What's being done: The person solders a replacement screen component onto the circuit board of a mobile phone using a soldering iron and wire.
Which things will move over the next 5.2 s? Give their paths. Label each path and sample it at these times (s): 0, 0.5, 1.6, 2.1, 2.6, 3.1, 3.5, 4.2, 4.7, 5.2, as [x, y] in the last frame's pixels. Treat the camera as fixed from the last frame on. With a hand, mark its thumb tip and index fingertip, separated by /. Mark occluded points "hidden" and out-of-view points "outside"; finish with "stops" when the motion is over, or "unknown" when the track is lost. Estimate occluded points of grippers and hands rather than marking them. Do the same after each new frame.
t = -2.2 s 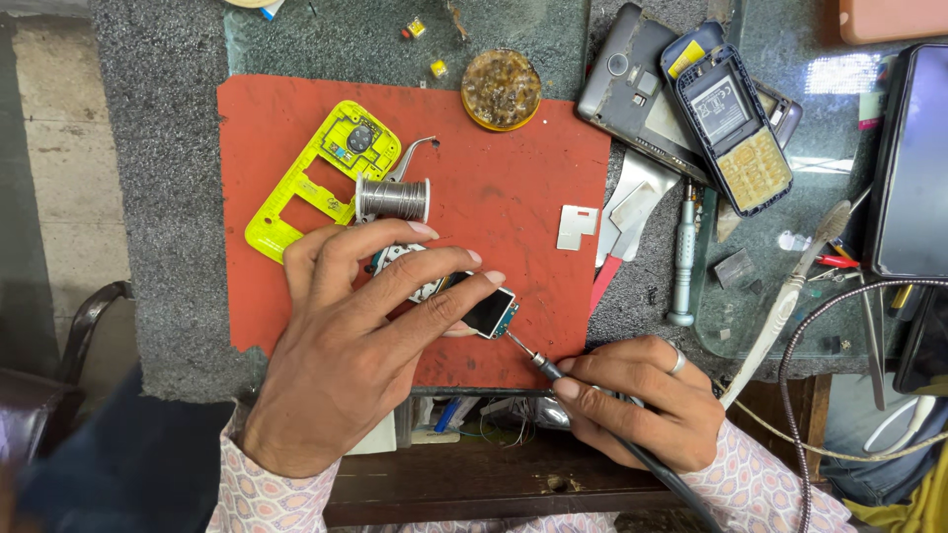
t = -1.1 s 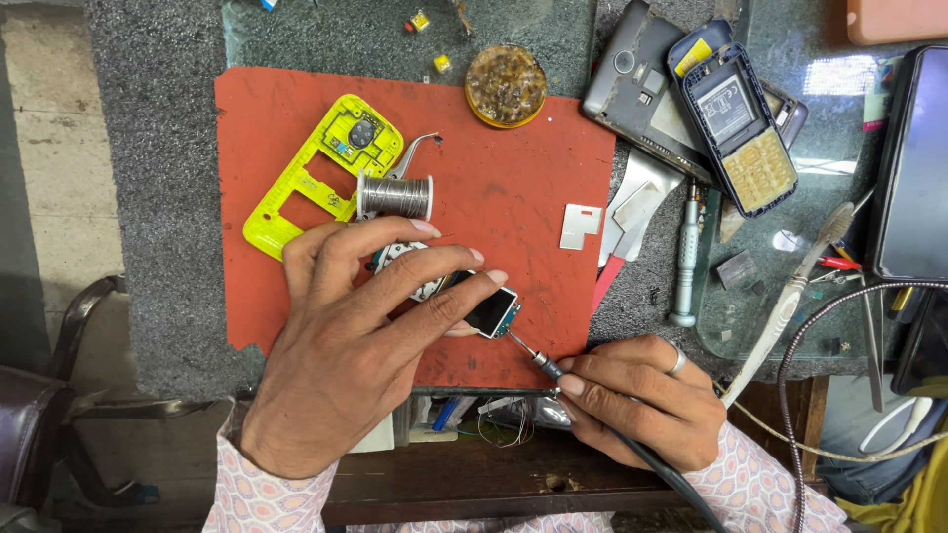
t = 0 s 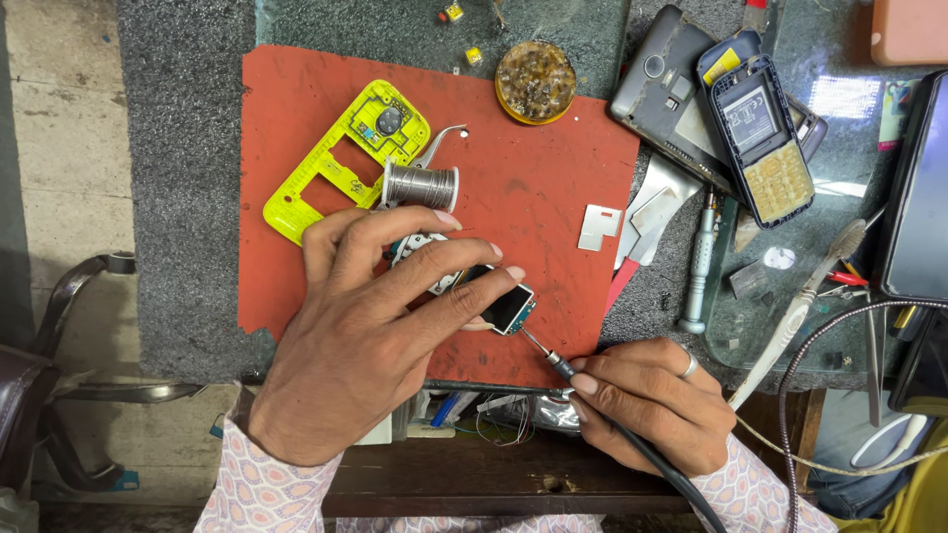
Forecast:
left hand: [459, 314]/[511, 277] [460, 315]/[512, 278] [452, 313]/[511, 278] [454, 314]/[512, 280] [456, 315]/[514, 281] [450, 314]/[514, 281] [458, 315]/[512, 280] [458, 317]/[512, 283] [460, 316]/[511, 281] [503, 338]/[499, 265]
right hand: [571, 389]/[586, 374] [574, 389]/[593, 379] [571, 390]/[584, 371] [571, 389]/[586, 374] [570, 391]/[586, 375] [571, 393]/[588, 376] [576, 391]/[593, 380] [573, 392]/[588, 379] [596, 396]/[615, 381] [609, 383]/[628, 366]

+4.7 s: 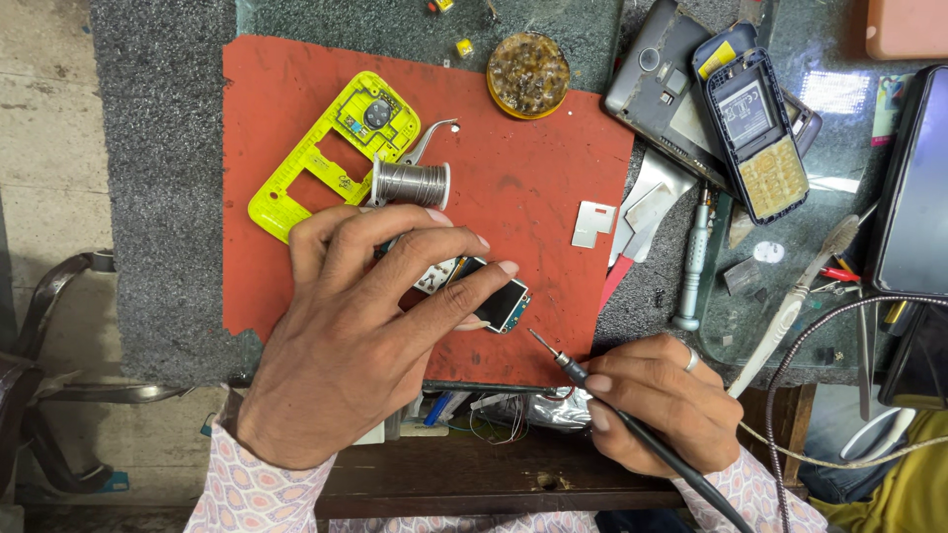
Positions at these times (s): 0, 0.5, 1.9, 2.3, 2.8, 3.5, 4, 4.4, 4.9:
black soldering iron: [634, 426] [636, 422] [648, 407] stops
left hand: [453, 312]/[504, 276] [496, 335]/[493, 261] [496, 337]/[499, 261] stops
right hand: [589, 391]/[609, 376] [603, 378]/[622, 361] [607, 364]/[621, 352] stops

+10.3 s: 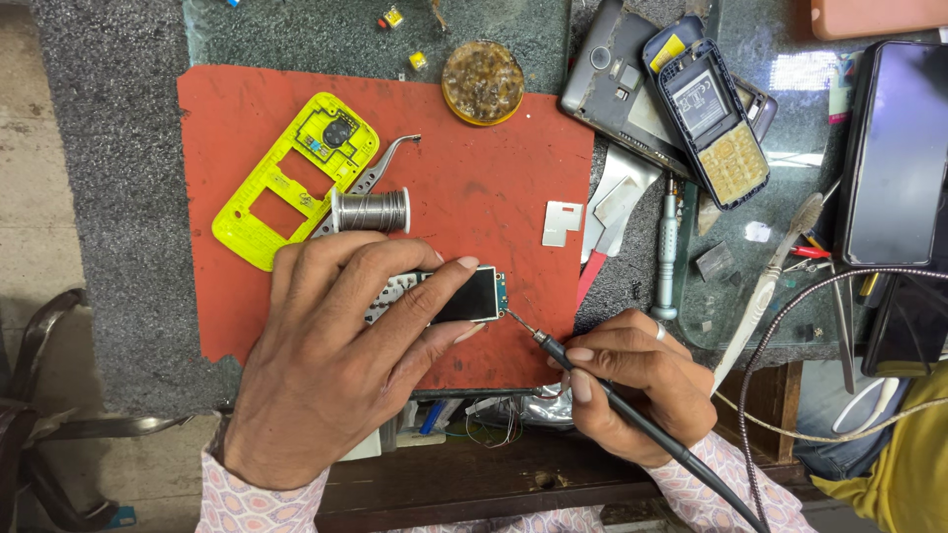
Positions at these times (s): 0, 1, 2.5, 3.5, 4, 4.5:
black soldering iron: [618, 406] [617, 405] [625, 406] [626, 403] [617, 402] [602, 416]
right hand: [573, 366]/[592, 355] [571, 369]/[590, 354] [581, 365]/[601, 356] [584, 364]/[605, 351] [572, 368]/[594, 353] [550, 375]/[571, 360]

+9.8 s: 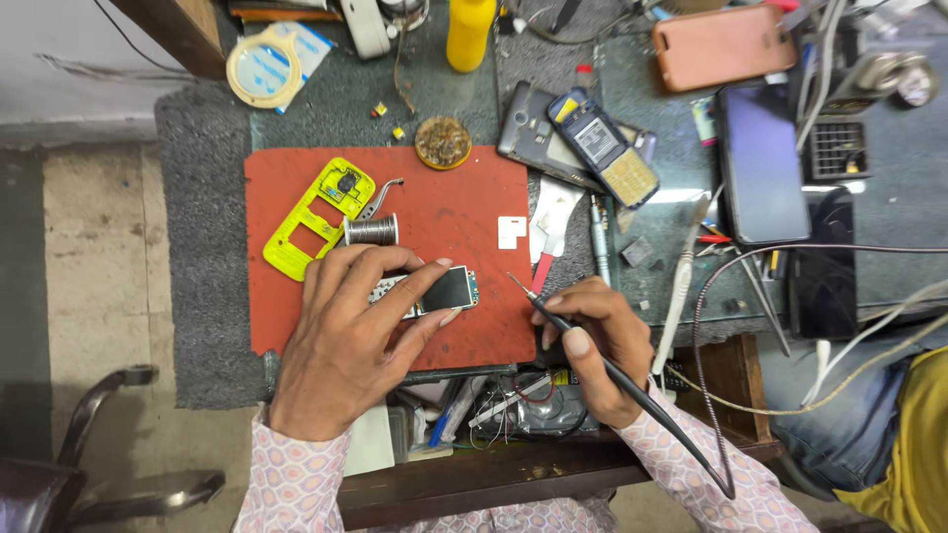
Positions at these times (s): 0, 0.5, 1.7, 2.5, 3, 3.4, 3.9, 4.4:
black soldering iron: [615, 373] [648, 324] [553, 396] [557, 405] stops
phone circuit board with screen: [424, 292] [423, 300] [433, 294] [437, 302] stops
left hand: [443, 322]/[439, 265] [443, 327]/[436, 272] [454, 322]/[447, 256] [458, 327]/[451, 267] stops
right hand: [572, 330]/[559, 307] [648, 284]/[596, 296] [520, 361]/[528, 343] [518, 365]/[525, 346] [519, 371]/[523, 350] stops

